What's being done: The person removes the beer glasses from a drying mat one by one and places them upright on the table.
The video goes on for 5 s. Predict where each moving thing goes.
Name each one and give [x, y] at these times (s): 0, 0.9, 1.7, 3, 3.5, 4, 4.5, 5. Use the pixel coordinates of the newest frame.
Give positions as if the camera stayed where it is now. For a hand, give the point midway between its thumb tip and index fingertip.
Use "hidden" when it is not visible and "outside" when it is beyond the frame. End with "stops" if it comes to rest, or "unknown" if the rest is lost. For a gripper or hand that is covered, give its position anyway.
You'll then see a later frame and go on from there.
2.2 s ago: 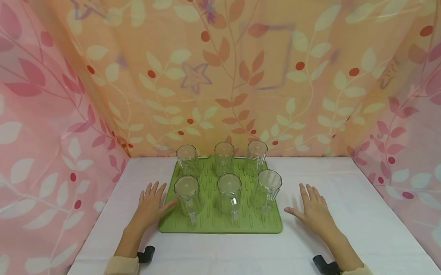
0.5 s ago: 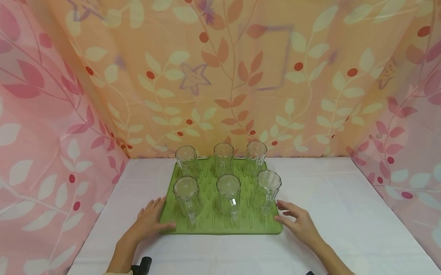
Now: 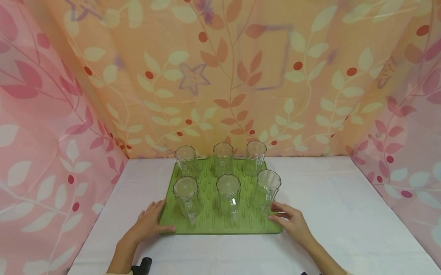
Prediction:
clear glass beer mug: [265, 192] [265, 190] [265, 191] [267, 190] [267, 186] [272, 179] [266, 174] [262, 170]
right hand: [270, 211] [263, 211] [262, 212] [280, 205] [284, 200] [289, 193] [283, 188] [279, 184]

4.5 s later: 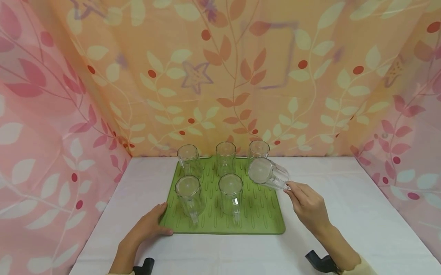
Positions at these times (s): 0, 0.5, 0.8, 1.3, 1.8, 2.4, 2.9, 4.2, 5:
clear glass beer mug: [269, 174] [265, 171] [261, 171] [256, 169] [252, 169] [244, 172] [237, 173] [224, 178] [224, 179]
left hand: [168, 220] [167, 220] [166, 214] [163, 187] [174, 174] [190, 162] [208, 160] [223, 168] [224, 170]
right hand: [286, 189] [282, 185] [278, 184] [272, 183] [268, 184] [261, 185] [254, 186] [243, 189] [245, 189]

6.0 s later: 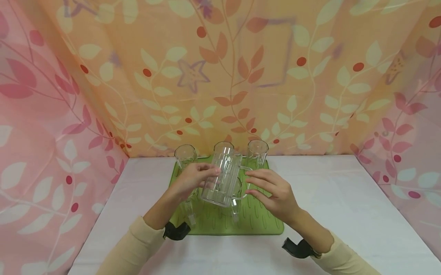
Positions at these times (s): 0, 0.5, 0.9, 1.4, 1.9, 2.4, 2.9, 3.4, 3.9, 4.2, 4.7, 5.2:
clear glass beer mug: [222, 179] [221, 180] [221, 182] [222, 182] [223, 183] [224, 184] [224, 184] [225, 182] [235, 171] [242, 162] [256, 152] [269, 145]
left hand: [218, 171] [216, 172] [215, 176] [216, 177] [217, 177] [218, 177] [218, 177] [218, 177] [215, 178] [209, 181] [190, 181] [175, 185]
right hand: [245, 188] [254, 174] [250, 177] [249, 175] [248, 176] [249, 177] [250, 177] [251, 175] [259, 167] [266, 162] [280, 154] [294, 149]

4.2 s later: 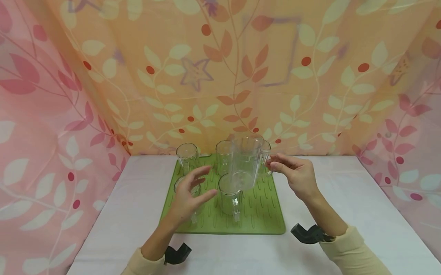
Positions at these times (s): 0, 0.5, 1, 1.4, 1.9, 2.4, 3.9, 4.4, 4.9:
clear glass beer mug: [245, 162] [259, 151] [273, 145] [282, 142] [292, 140] [294, 145] [294, 154] stops
left hand: [212, 180] [193, 180] [177, 184] [168, 191] [164, 199] [167, 212] [167, 222] stops
right hand: [269, 162] [284, 154] [298, 149] [306, 147] [315, 146] [314, 153] [306, 163] [305, 165] [309, 171]

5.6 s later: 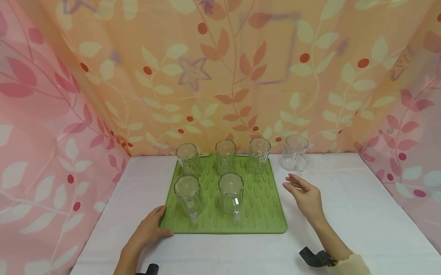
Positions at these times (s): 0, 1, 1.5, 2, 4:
clear glass beer mug: [231, 194] [231, 194] [231, 194] [232, 194] [241, 191]
right hand: [287, 181] [246, 210] [235, 217] [233, 219] [258, 199]

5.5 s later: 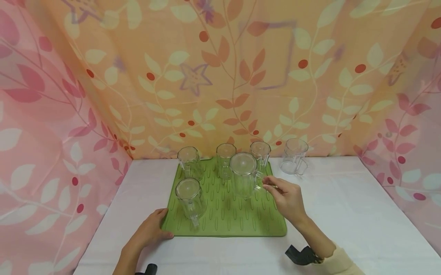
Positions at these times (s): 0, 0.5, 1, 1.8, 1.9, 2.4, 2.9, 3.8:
clear glass beer mug: [244, 175] [243, 173] [242, 172] [244, 169] [243, 169] [242, 167] [238, 169] [234, 175]
left hand: [169, 224] [168, 224] [167, 224] [166, 222] [166, 217] [158, 187] [175, 173] [203, 162]

